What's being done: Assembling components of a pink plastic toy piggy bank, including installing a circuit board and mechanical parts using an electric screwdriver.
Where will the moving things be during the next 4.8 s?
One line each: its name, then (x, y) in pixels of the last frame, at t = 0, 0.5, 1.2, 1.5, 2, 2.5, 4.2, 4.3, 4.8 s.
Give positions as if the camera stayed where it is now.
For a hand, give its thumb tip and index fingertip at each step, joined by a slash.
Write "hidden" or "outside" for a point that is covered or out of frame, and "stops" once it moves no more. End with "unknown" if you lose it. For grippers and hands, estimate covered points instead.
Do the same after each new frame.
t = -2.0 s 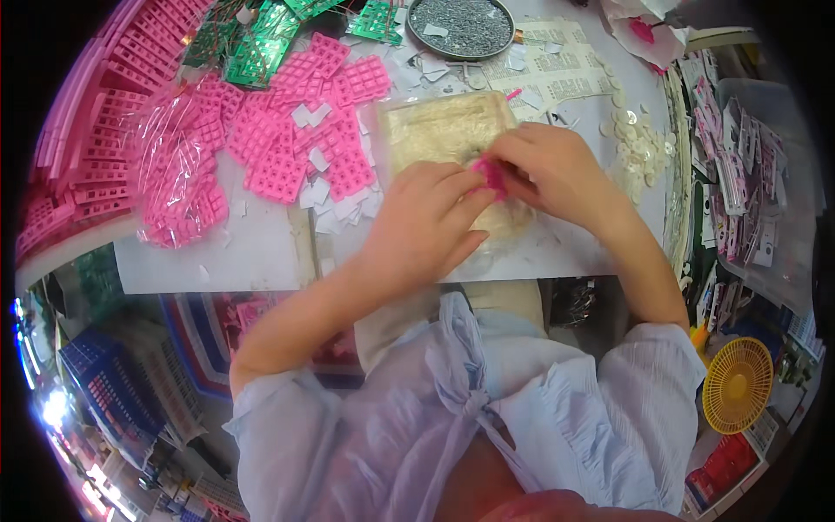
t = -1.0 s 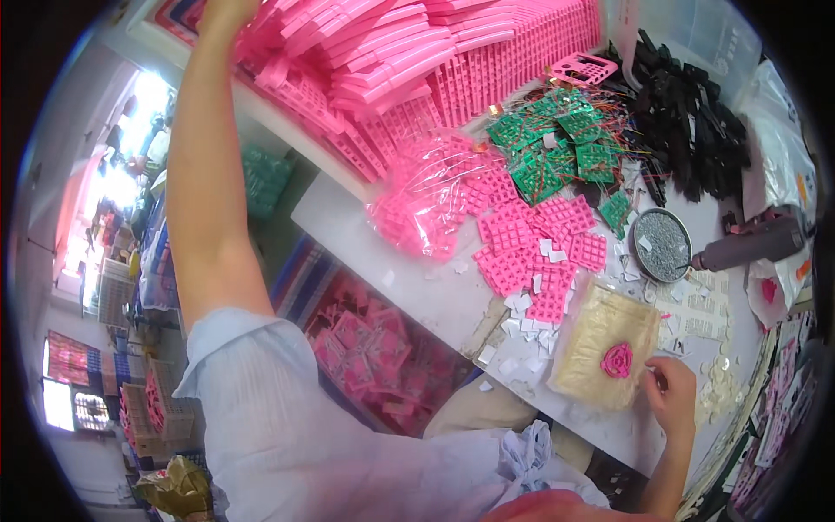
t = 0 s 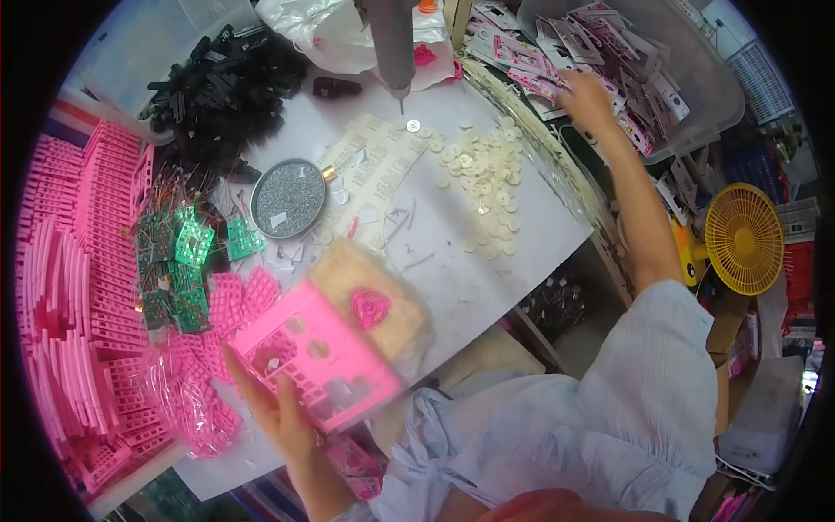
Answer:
pink plastic piggy bank front panel: (313, 359) (331, 341) (307, 316) (311, 327) (311, 329) (305, 337) (287, 327) stops
Hello Kitty printed card: hidden (537, 80) (310, 351) (310, 355) (315, 356) (312, 359) (289, 345) (292, 342) (294, 340)
left hand: (284, 372)/(230, 343) (305, 360)/(304, 335) (299, 377)/(260, 365) (341, 360)/(253, 362) (340, 359)/(258, 351) (342, 367)/(258, 362) (224, 368)/(238, 339) (227, 369)/(237, 339) (234, 362)/(246, 343)
right hand: (556, 101)/(551, 77) (556, 129)/(562, 92) (341, 333)/(325, 287) (340, 358)/(322, 312) (342, 374)/(318, 312) (355, 375)/(313, 312) (370, 377)/(325, 328) (370, 371)/(329, 329) (375, 363)/(339, 321)

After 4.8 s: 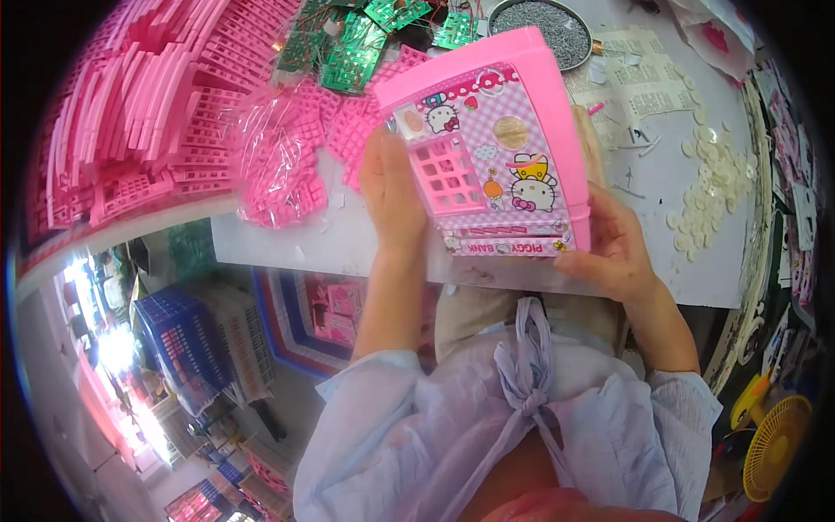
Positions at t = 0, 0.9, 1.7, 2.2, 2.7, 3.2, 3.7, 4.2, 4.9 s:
pink plastic piggy bank front panel: (485, 146) (500, 103) (536, 174) stops
Hello Kitty printed card: (483, 163) (510, 140) hidden hidden hidden hidden hidden hidden hidden
small white plastic disc: hidden hidden hidden hidden (689, 139) (577, 239) hidden hidden (562, 191)
left hand: (383, 139)/(410, 129) (432, 148)/(437, 122) (538, 239)/(557, 202) (534, 236)/(552, 204) (516, 229)/(532, 208) (578, 263)/(579, 256) (541, 223)/(546, 200) (541, 182)/(542, 160) (542, 30)/(529, 31)
right hand: (557, 255)/(548, 183) (585, 197)/(572, 148) (590, 176)/(584, 136) (684, 141)/(686, 136) (698, 148)/(693, 133) (586, 237)/(583, 219) (575, 183)/(574, 171) (573, 184)/(574, 167) unknown

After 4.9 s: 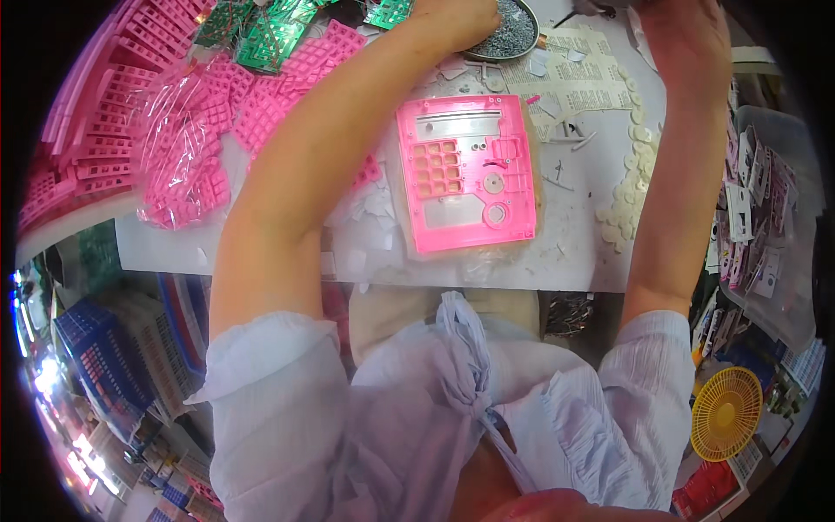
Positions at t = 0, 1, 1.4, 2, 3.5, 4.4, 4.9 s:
gray electric screwdriver: hidden (694, 222) (656, 181) (688, 118) hidden (729, 110) (729, 110)
left hand: (487, 19)/(472, 19) (496, 215)/(495, 205) (489, 221)/(488, 200) (426, 99)/(422, 81) (383, 175)/(373, 130) (279, 45)/(238, 53) (268, 21)/(242, 34)

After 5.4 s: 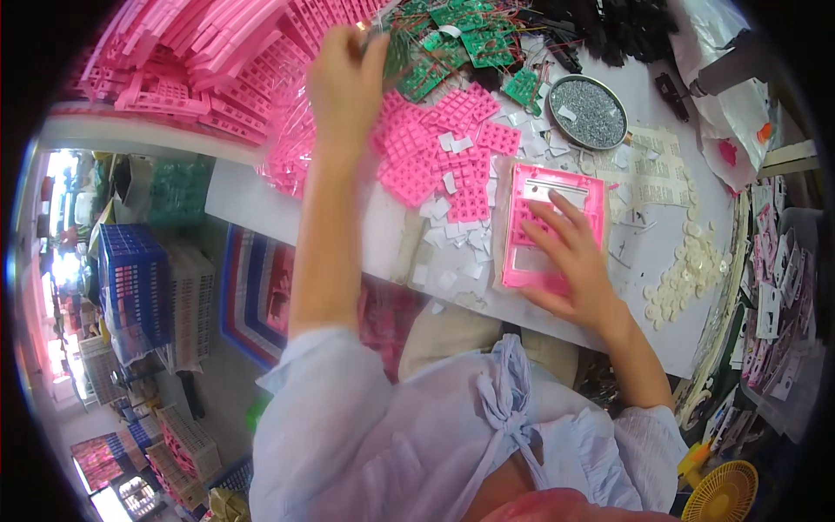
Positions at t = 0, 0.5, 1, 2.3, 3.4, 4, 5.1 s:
green and brown circuit board with wires: (385, 55) (460, 193) (466, 207) (475, 222) (553, 365) (549, 229) (537, 220)
left hand: (393, 46)/(371, 49) (471, 247)/(469, 251) (460, 223)/(479, 209) (454, 230)/(479, 216) (531, 358)/(548, 350) (515, 339)/(523, 287) (519, 290)/(526, 246)
right hand: (524, 286)/(529, 221) (502, 177)/(490, 185) (533, 195)/(521, 203) (553, 248)/(551, 235) (619, 404)/(627, 307) (552, 223)/(541, 199) (534, 270)/(537, 223)

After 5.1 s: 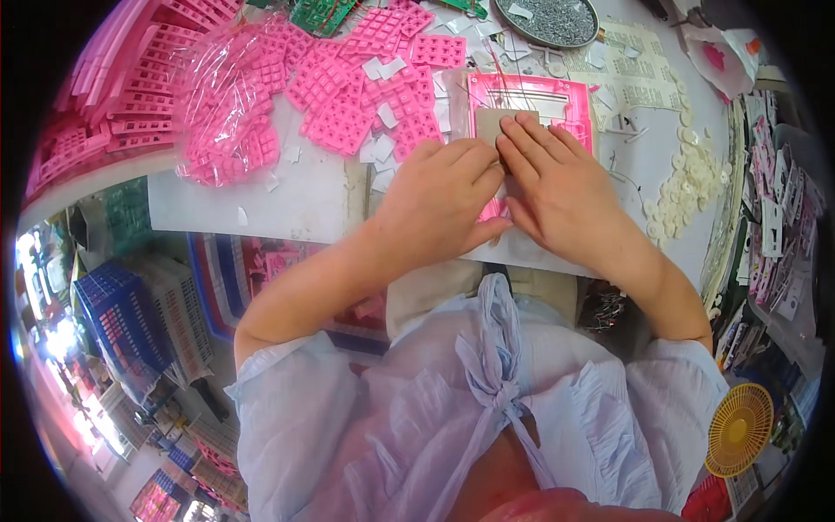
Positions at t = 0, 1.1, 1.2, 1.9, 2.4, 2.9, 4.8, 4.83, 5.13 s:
gray electric screwdriver: hidden hidden hidden hidden (743, 56) (758, 178) (701, 156) (703, 156) (696, 146)
left hand: (498, 226)/(498, 172) (532, 32)/(510, 21) (548, 20)/(533, 13) (550, 7)/(534, 1) (541, 151)/(542, 144) (556, 161)/(554, 153) (516, 167)/(521, 158) (518, 166)/(525, 157) (541, 21)/(537, 21)
right hand: (512, 199)/(507, 143) (517, 194)/(504, 140) (517, 195)/(503, 140) (593, 128)/(587, 86) (692, 48)/outside (693, 167)/(678, 93) (632, 156)/(609, 88) (632, 155)/(610, 90) (609, 144)/(598, 94)

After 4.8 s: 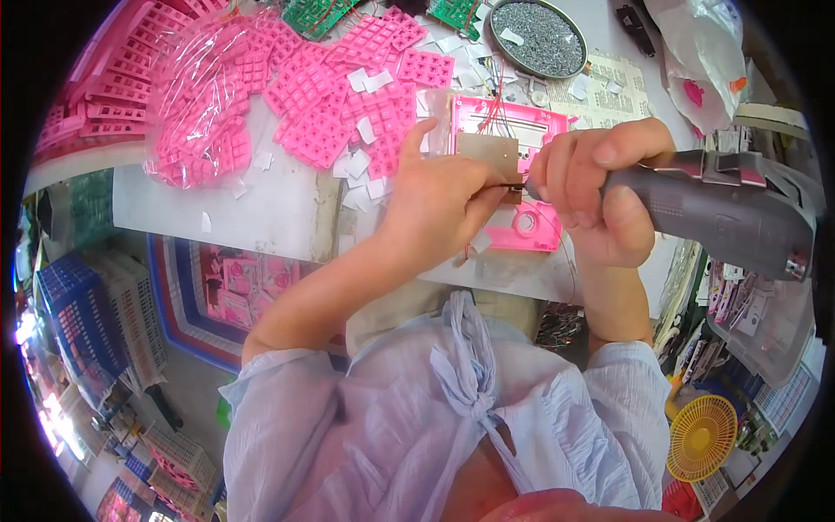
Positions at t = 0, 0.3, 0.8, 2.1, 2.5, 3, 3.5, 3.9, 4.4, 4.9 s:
gray electric screwdriver: (685, 204) (678, 191) (643, 209) (639, 116) (609, 110) (680, 69) stops
left hand: (494, 191)/(501, 183) (535, 49)/(531, 49) (538, 30)/(532, 32) (464, 266)/(435, 252) (438, 269)/(424, 257) (473, 243)/(466, 224) (462, 211)/(462, 210) (466, 228)/(467, 221) (466, 222)/(464, 215) (457, 216)/(457, 210)
right hand: (622, 201)/(609, 137) (597, 185)/(592, 136) (515, 199)/(529, 174) (525, 123)/(519, 85) (467, 124)/(477, 115) (531, 140)/(546, 79) (492, 217)/(485, 191) (488, 214)/(484, 199) (490, 218)/(489, 196) (489, 211)/(489, 191)

